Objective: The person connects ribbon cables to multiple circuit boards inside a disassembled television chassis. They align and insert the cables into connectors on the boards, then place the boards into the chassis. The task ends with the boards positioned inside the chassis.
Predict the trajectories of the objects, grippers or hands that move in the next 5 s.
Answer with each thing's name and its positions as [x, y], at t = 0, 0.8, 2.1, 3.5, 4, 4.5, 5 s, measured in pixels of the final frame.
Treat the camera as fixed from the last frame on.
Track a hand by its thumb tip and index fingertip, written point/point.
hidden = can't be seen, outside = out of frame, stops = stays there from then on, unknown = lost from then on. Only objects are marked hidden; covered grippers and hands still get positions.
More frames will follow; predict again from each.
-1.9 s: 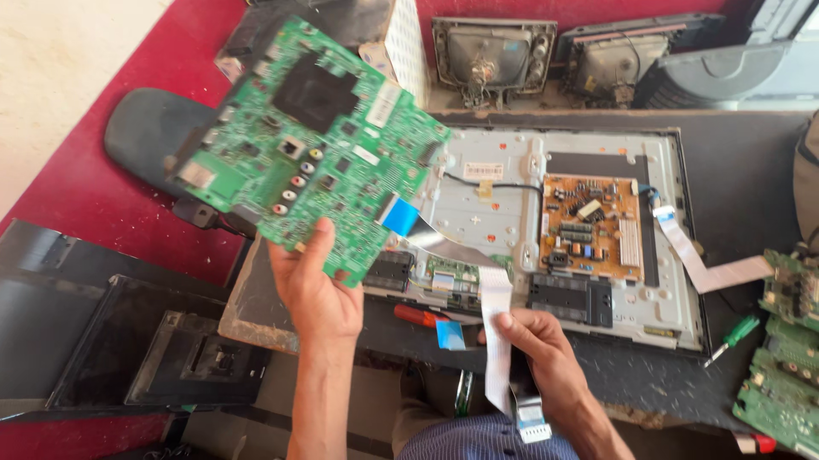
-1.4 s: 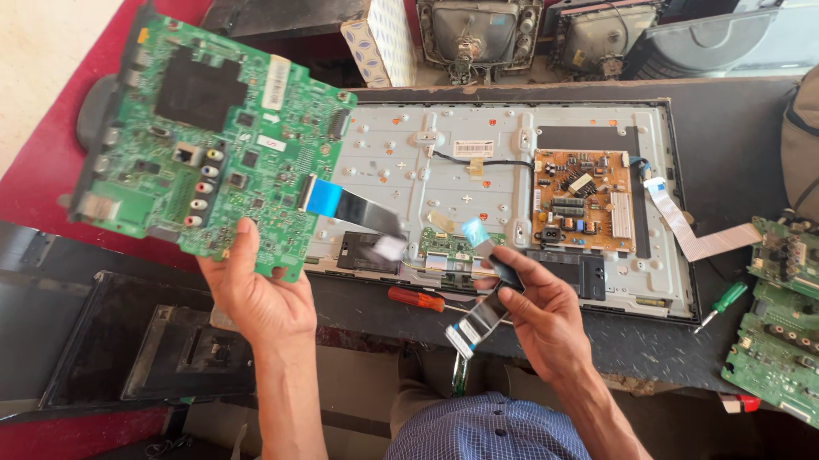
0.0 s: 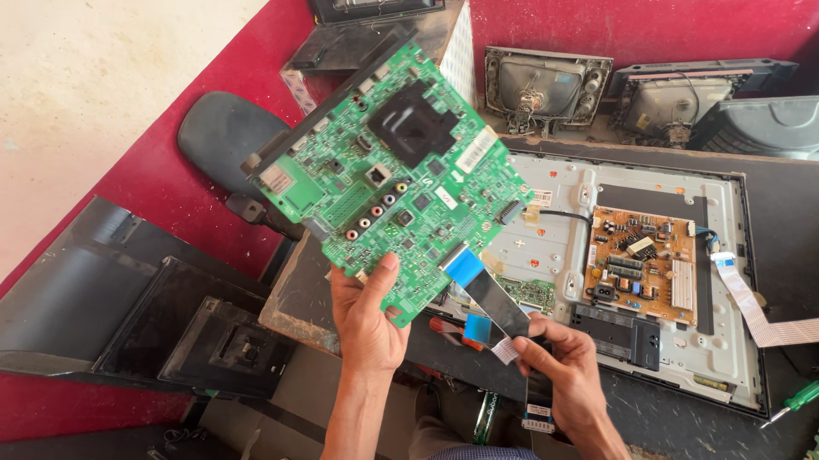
large green main circuit board: [390, 179] [393, 169] [396, 148] [372, 109] [382, 130] [363, 128] [364, 138]
wide black-and-white ribbon cable with blue tab: [496, 307] [499, 305] [493, 282] [502, 259] [496, 267] [472, 254] [482, 242]
narrow folded black ribbon cable with blue tab: [537, 377] [540, 376] [526, 343] [549, 274] [548, 267] [545, 261] [551, 270]
left hand: [388, 261]/[367, 230] [395, 258]/[372, 223] [385, 221]/[372, 192] [362, 170]/[350, 156] [370, 186]/[358, 170] [356, 179]/[347, 170] [354, 191]/[345, 181]
right hand: [517, 343]/[520, 342] [520, 340]/[519, 338] [517, 305]/[512, 305] [462, 283]/[457, 274] [509, 269]/[482, 262] [490, 316]/[488, 271] [519, 301]/[515, 297]

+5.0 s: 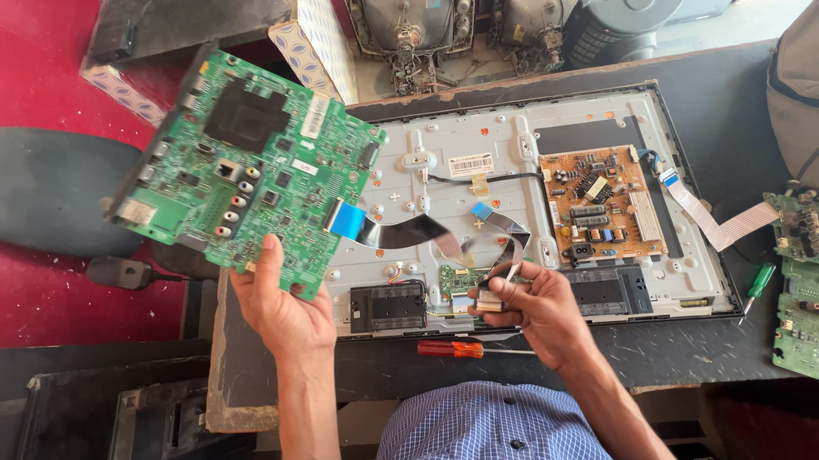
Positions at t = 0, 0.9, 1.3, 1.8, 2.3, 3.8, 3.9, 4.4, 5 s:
large green main circuit board: [252, 169] [273, 172] [278, 174] [261, 175] [297, 190] [363, 213] stops
wide black-and-white ribbon cable with blue tab: [435, 233] [442, 232] [442, 233] [433, 257] [448, 234] [456, 225] [457, 226] [446, 225] [436, 229]
left hand: [269, 242]/[249, 231] [282, 243]/[263, 233] [286, 243]/[264, 230] [270, 243]/[250, 230] [307, 240]/[288, 224] [414, 273]/[417, 273] [445, 275]/[444, 269] [484, 258]/[470, 235] [468, 252]/[453, 238]
right hand: [496, 284]/[489, 280] [505, 276]/[489, 274] [516, 268]/[494, 261] [541, 257]/[500, 245] [546, 259]/[513, 256] [520, 264]/[517, 247] [518, 261]/[515, 243] [501, 265]/[496, 241] [513, 247]/[525, 227]

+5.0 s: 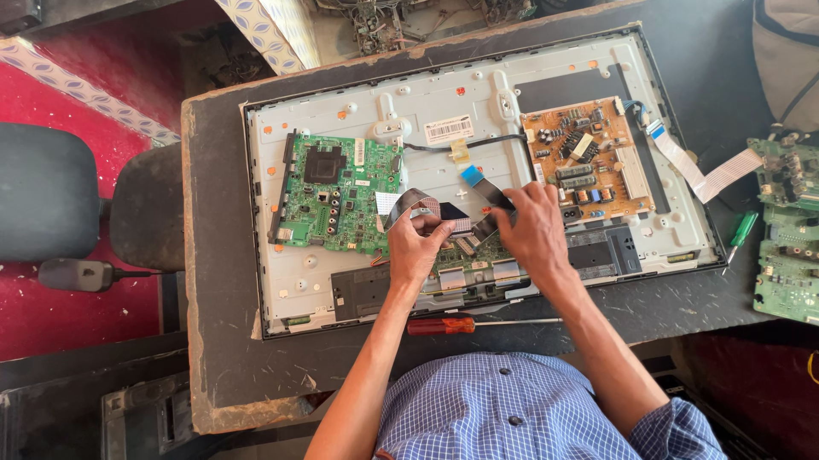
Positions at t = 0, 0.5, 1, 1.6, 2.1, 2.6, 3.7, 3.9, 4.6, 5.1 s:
narrow folded black ribbon cable with blue tab: [496, 202] [547, 176] stops
right hand: [497, 213]/[508, 192] [553, 191]/[565, 169] [547, 264]/[546, 250] [545, 277]/[541, 260] stops

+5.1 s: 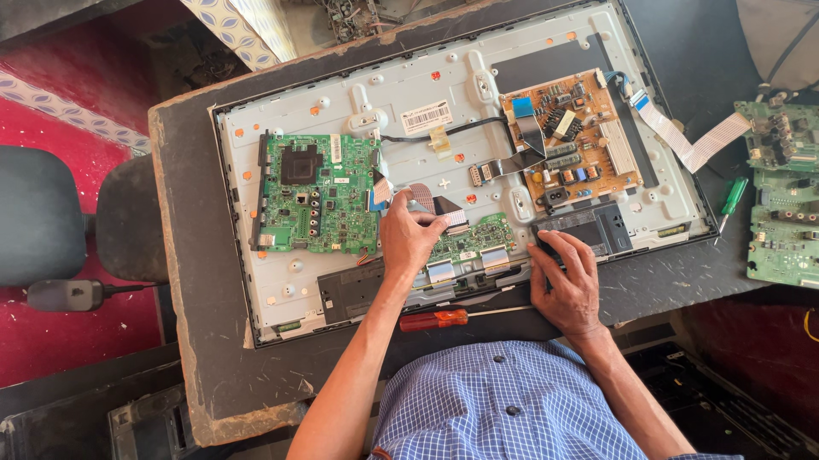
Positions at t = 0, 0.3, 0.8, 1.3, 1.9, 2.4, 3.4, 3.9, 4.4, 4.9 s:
wide black-and-white ribbon cable with blue tab: [416, 193] [416, 194] [417, 195] [422, 189] [393, 187] [379, 201] [369, 207] [375, 186] [387, 202] [387, 202]
narrow folded black ribbon cable with blue tab: [529, 156] [529, 156] [529, 156] [529, 156] [523, 199] [520, 194] [520, 194] [508, 170] [490, 219] [474, 230]
left hand: [446, 219]/[410, 191] [445, 219]/[412, 195] [445, 219]/[409, 192] [458, 251]/[485, 223] [462, 210]/[478, 212] [437, 245]/[469, 227] [433, 236]/[458, 218] [438, 232]/[452, 206] [479, 221]/[463, 179] [467, 223]/[459, 195]
right hand: [537, 261]/[530, 246] [539, 262]/[530, 246] [537, 262]/[530, 247] [538, 264]/[529, 248] [537, 270]/[529, 254] [544, 275]/[535, 261] [506, 238]/[506, 213] [492, 193]/[488, 175] [502, 204]/[497, 189] [490, 216]/[488, 205]

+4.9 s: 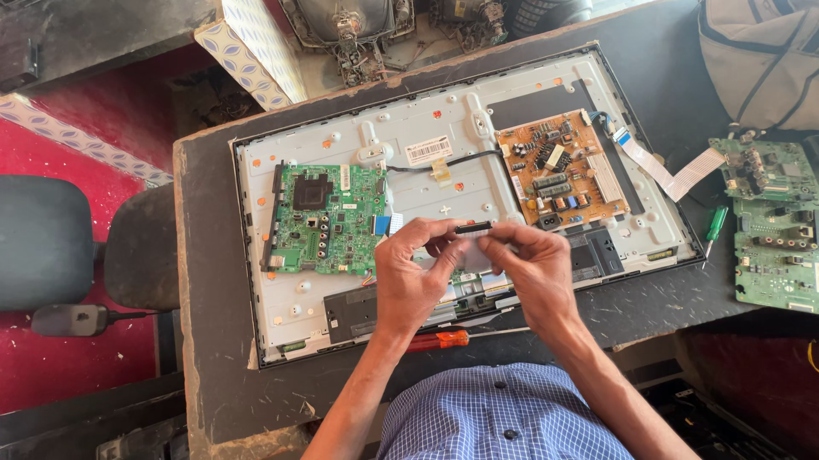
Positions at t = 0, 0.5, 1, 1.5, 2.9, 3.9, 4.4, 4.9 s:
wide black-and-white ribbon cable with blue tab: [390, 225] [390, 225] [430, 235] [420, 225] [413, 206] stops
narrow folded black ribbon cable with blue tab: [473, 250] [501, 219] [567, 195] [532, 207] stops
left hand: [467, 245]/[459, 219] [457, 288]/[445, 252] [452, 256]/[448, 242] [447, 249]/[442, 238] [445, 242]/[438, 190] [444, 249]/[445, 191] [447, 253]/[445, 192] [448, 255]/[450, 196]
right hand: [489, 240]/[487, 230] [553, 222]/[547, 217] [537, 226]/[536, 210] [497, 247]/[497, 227] [468, 246]/[466, 228] [471, 250]/[468, 236] stops

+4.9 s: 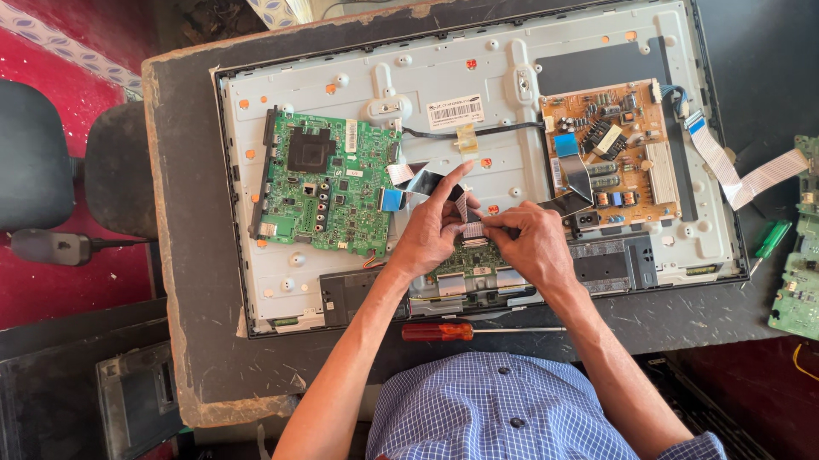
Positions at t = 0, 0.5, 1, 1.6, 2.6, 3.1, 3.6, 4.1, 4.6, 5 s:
wide black-and-white ribbon cable with blue tab: [427, 183] [429, 192] [438, 205] [412, 200] [393, 210] [389, 215] stops
left hand: [458, 229]/[471, 164] [458, 229]/[473, 167] [445, 249]/[455, 219] [456, 234]/[484, 224] [474, 254]/[476, 250] [473, 256]/[477, 253] stops
right hand: [487, 232]/[484, 218] [485, 233]/[484, 219] [486, 233]/[484, 219] [489, 232]/[504, 208] [556, 260]/[565, 252] [559, 268]/[565, 258] stops

